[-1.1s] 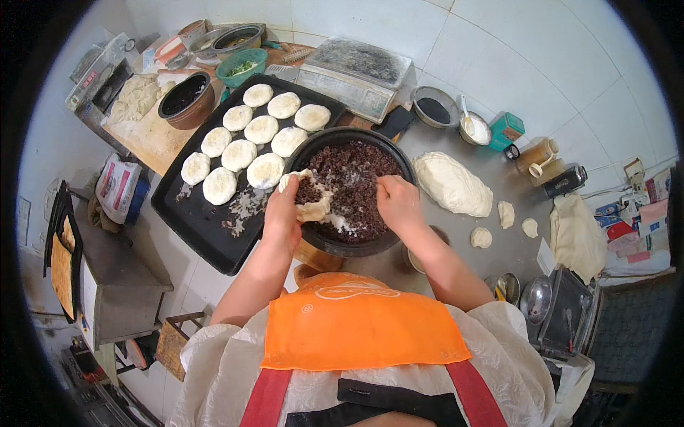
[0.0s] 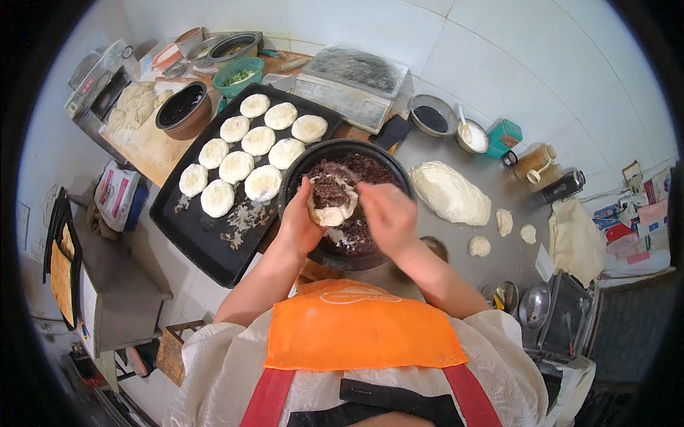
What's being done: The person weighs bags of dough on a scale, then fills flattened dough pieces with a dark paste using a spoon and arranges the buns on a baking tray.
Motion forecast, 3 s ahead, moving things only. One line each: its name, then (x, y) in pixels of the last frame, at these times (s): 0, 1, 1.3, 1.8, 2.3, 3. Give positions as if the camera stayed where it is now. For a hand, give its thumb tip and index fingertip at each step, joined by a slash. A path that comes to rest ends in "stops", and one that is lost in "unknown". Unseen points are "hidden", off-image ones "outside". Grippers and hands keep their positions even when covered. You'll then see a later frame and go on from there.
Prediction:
flattened dough wrapper with dark filling: (330, 200) (299, 211) (295, 207) (320, 200) (333, 201) (337, 196)
metal spoon: (344, 175) hidden hidden (337, 181) (348, 193) (367, 240)
left hand: (304, 178)/(329, 176) (288, 192)/(296, 184) (284, 189)/(290, 182) (305, 174)/(321, 174) (308, 176)/(335, 177) (311, 177)/(336, 174)
right hand: (366, 197)/(363, 187) (364, 182)/(362, 181) (357, 186)/(354, 190) (351, 202)/(350, 191) (376, 189)/(369, 189) (344, 221)/(346, 184)

